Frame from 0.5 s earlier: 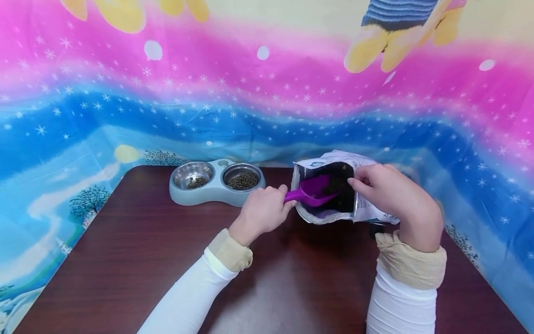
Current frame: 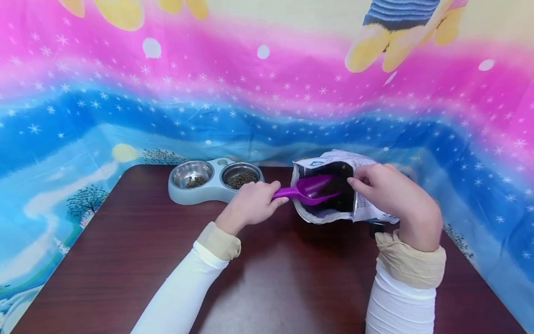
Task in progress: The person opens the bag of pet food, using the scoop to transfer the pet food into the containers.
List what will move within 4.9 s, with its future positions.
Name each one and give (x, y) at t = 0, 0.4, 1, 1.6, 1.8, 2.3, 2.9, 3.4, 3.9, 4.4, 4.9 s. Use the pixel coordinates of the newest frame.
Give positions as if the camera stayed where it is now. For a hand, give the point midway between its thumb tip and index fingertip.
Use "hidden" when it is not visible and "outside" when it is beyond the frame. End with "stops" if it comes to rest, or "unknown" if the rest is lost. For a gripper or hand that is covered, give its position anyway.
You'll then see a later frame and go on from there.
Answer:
purple plastic scoop: (310, 190) (313, 190) (290, 185) (261, 179) (249, 173) (216, 162) (194, 161) (178, 166) (175, 170) (179, 175) (175, 169)
left hand: (283, 199) (280, 199) (255, 197) (226, 192) (215, 187) (185, 180) (165, 179) (151, 182) (149, 182) (154, 177) (148, 168)

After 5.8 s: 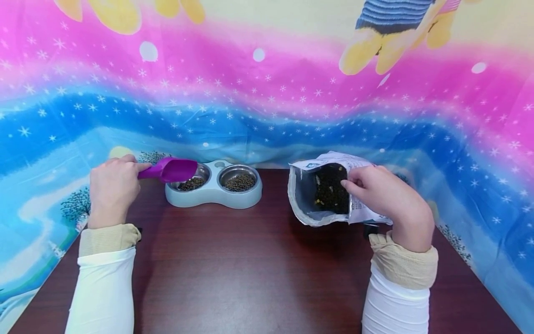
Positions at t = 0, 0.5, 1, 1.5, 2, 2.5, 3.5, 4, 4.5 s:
purple plastic scoop: (171, 170) (193, 167) (219, 164) (246, 176) (279, 189) (305, 194) (318, 205) (317, 199) (313, 191)
left hand: (141, 170) (160, 175) (187, 185) (209, 194) (241, 202) (285, 198) (313, 198) (307, 206) (299, 204)

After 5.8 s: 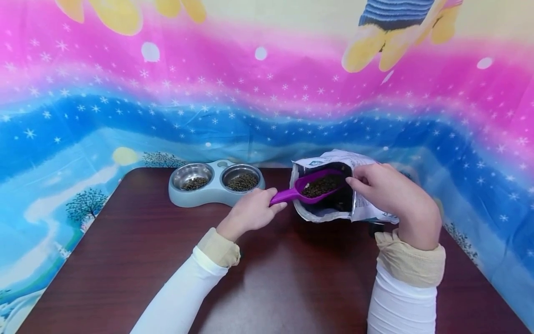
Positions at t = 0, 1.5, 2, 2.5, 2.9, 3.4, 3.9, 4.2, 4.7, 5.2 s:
purple plastic scoop: (312, 188) (299, 192) (286, 188) (266, 179) (247, 172) (219, 166) (191, 167) (182, 174) stops
left hand: (283, 207) (264, 208) (247, 204) (228, 196) (214, 191) (192, 186) (165, 187) (154, 194) (152, 197) (153, 188)

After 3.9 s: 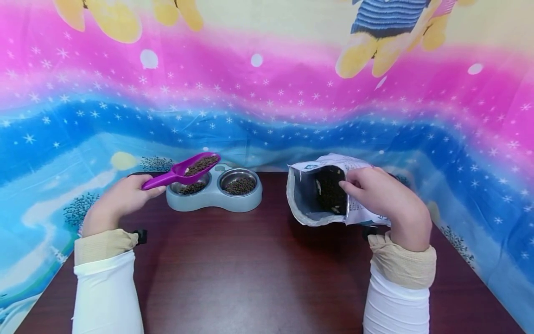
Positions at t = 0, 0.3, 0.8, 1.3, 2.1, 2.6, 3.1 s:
purple plastic scoop: (189, 171) (179, 177) (177, 183) (176, 180) (182, 180) (180, 178) (177, 177)
left hand: (163, 191) (152, 197) (149, 200) (151, 191) (153, 181) (153, 172) (150, 170)

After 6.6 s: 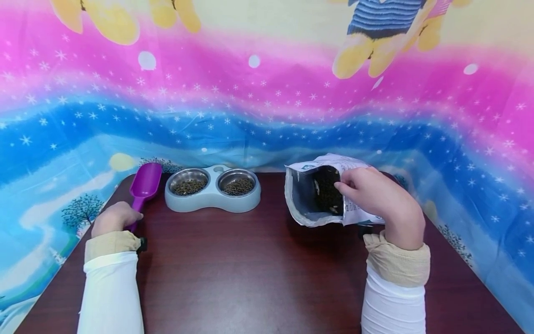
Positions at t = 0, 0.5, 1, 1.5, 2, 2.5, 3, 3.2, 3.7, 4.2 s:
teal and white pet food bag: (335, 191) (335, 191) (335, 191) (330, 198) (340, 208) (343, 186) (324, 169) (319, 161) stops
right hand: (345, 194) (345, 193) (345, 193) (346, 193) (365, 196) (375, 162) (377, 130) (372, 123) (365, 123) (353, 127)

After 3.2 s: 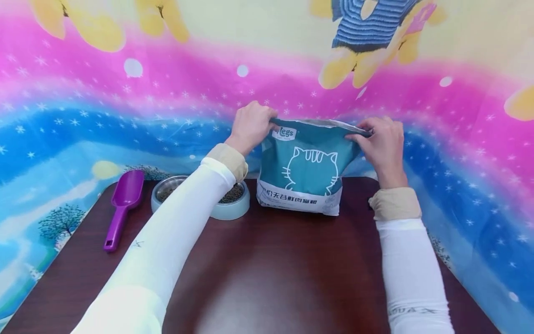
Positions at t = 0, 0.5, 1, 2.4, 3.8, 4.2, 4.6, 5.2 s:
teal and white pet food bag: (306, 168) (306, 167) (306, 170) (307, 170) (307, 157) stops
left hand: (282, 125) (285, 123) (300, 129) (316, 129) (295, 120) (297, 118) stops
right hand: (356, 132) (349, 131) (339, 135) (320, 132) (344, 126) (347, 128) (331, 126) (336, 126)

